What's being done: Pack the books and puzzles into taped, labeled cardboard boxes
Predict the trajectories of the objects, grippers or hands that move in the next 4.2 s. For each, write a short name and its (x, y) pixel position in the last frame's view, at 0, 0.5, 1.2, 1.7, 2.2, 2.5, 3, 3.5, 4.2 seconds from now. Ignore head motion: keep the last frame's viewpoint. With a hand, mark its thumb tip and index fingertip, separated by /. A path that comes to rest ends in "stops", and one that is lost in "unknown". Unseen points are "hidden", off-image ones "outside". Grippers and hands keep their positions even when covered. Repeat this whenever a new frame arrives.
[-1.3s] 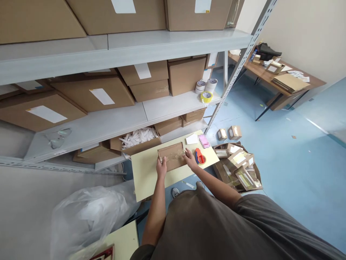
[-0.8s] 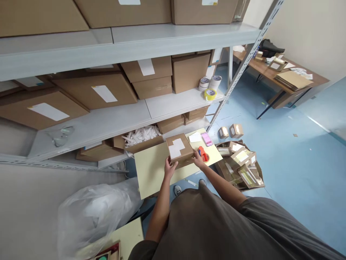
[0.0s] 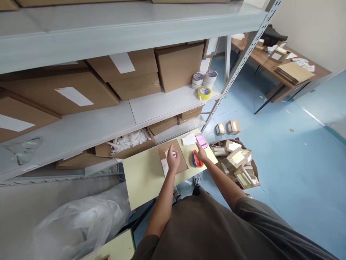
white adhesive label: hidden (188, 138) (190, 137) (177, 140) (174, 145) (174, 146) (173, 146) (168, 146) (178, 142)
left hand: (176, 151)/(172, 144) (186, 141)/(184, 140) (184, 138)/(185, 138) (170, 139)/(171, 139) (166, 146)/(166, 148) (168, 146)/(167, 150) (167, 147)/(166, 151) (168, 153)/(164, 153) (183, 147)/(180, 148)
right hand: (194, 152)/(195, 142) (191, 148)/(190, 140) (197, 142)/(196, 136) (184, 138)/(185, 139) (182, 138)/(183, 138) (182, 139)/(183, 138) (183, 138)/(184, 137) (186, 138)/(182, 134) (191, 149)/(191, 149)

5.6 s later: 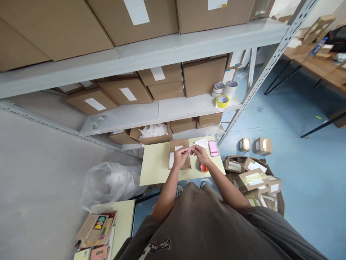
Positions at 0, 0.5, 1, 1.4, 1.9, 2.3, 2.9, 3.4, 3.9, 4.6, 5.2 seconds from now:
white adhesive label: (187, 150) (186, 149) (187, 149) (189, 149) (178, 145) (145, 146) (129, 152) (169, 158) (183, 156) (185, 159) (186, 159)
label backing paper: hidden hidden hidden hidden (191, 147) (165, 142) (152, 132) hidden hidden hidden hidden
left hand: (191, 150)/(191, 149) (190, 149)/(191, 148) (190, 147)/(190, 148) (191, 147)/(190, 149) (174, 144)/(174, 147) (143, 147)/(145, 148) (132, 155)/(134, 155) (171, 160)/(170, 154) (181, 161)/(180, 165) (182, 163)/(182, 166) (182, 164)/(182, 166)
right hand: (191, 148)/(191, 152) (190, 148)/(190, 150) (191, 148)/(191, 151) (193, 149)/(193, 150) (195, 147)/(198, 150) (165, 142)/(170, 141) (150, 135)/(154, 138) (170, 155)/(174, 157) (184, 159)/(185, 160) (189, 164)/(192, 158) (188, 164)/(193, 160)

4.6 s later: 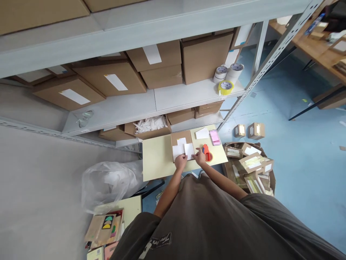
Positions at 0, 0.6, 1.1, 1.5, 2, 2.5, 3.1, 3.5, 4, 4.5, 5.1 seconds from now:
taped brown cardboard box: (182, 145) (182, 145) (182, 145) (183, 146) (165, 149) (167, 146) (224, 154) (275, 200) (277, 218) (252, 207) (252, 207)
left hand: (186, 156)/(187, 159) (187, 156)/(186, 158) (188, 152)/(188, 145) (187, 153)/(186, 145) (159, 155)/(155, 151) unknown
right hand: (193, 155)/(195, 150) (192, 156)/(196, 152) (192, 157)/(191, 150) (193, 162)/(195, 156) (176, 156)/(179, 153) (171, 160)/(174, 153) (226, 182)/(234, 175) (290, 239)/(294, 235) outside (308, 234)/(311, 228) (229, 166)/(232, 160)

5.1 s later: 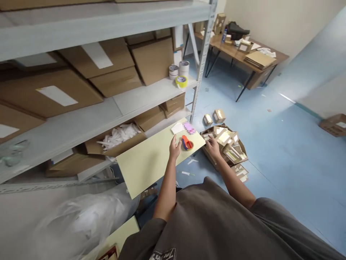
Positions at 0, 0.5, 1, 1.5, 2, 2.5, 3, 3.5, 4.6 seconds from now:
orange and blue tape dispenser: (187, 143) (187, 143) (187, 141) (178, 132) (164, 134) (160, 124) (162, 95) (161, 89) (165, 90)
left hand: (181, 140)/(176, 134) (163, 143)/(160, 139) (172, 151)/(172, 148) (162, 130)/(162, 127) (148, 130)/(153, 130) (137, 123)/(143, 121) (144, 110)/(123, 105) (139, 122)/(134, 119) (132, 181)/(125, 177)
right hand: (206, 140)/(207, 135) (187, 138)/(187, 133) (185, 147)/(186, 145) (180, 135)/(181, 133) (166, 138)/(170, 136) (163, 128)/(167, 127) (164, 99)/(164, 98) (164, 93)/(161, 88) (142, 152)/(138, 151)

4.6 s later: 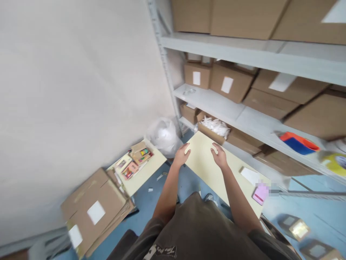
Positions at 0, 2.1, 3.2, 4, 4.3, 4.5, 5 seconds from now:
small kraft puzzle box with colorful shapes: (141, 151) (134, 156) (151, 136) (225, 146) (225, 138) (221, 136) (229, 140)
left hand: (190, 150)/(191, 143) (135, 164)/(135, 164) (147, 144)/(148, 136) (214, 147)/(216, 139) (223, 151)/(226, 142) (216, 143)/(222, 136) (222, 144)/(226, 135)
right hand: (212, 148)/(211, 144) (142, 159)/(140, 155) (159, 145)/(162, 134) (227, 161)/(234, 152) (216, 152)/(224, 143) (219, 149)/(228, 143) (223, 151)/(230, 144)

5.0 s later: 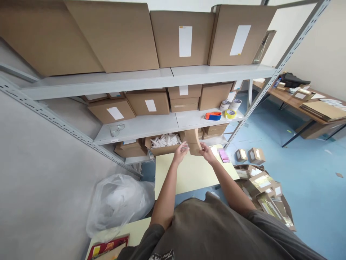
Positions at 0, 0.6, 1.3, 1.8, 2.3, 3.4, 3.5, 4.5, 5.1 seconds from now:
orange and blue tape dispenser: (213, 116) (213, 116) (213, 116) (213, 116) (213, 116) (213, 116) (213, 116) (214, 127) (219, 165)
small kraft puzzle box with colorful shapes: (194, 142) (192, 143) (181, 164) (174, 163) (160, 161) (163, 160) stops
left hand: (190, 149)/(186, 141) (186, 149)/(182, 141) (179, 170)/(177, 165) (172, 168)/(170, 165) (159, 165)/(158, 163) (207, 138)/(205, 130) (207, 136)/(205, 129) (197, 140)/(197, 135) (195, 157)/(195, 152)
right hand: (196, 152)/(195, 144) (201, 151)/(200, 142) (187, 167)/(188, 165) (180, 166)/(181, 165) (168, 168)/(168, 163) (221, 133)/(220, 127) (220, 124)/(218, 118) (215, 132)/(214, 128) (223, 169)/(220, 167)

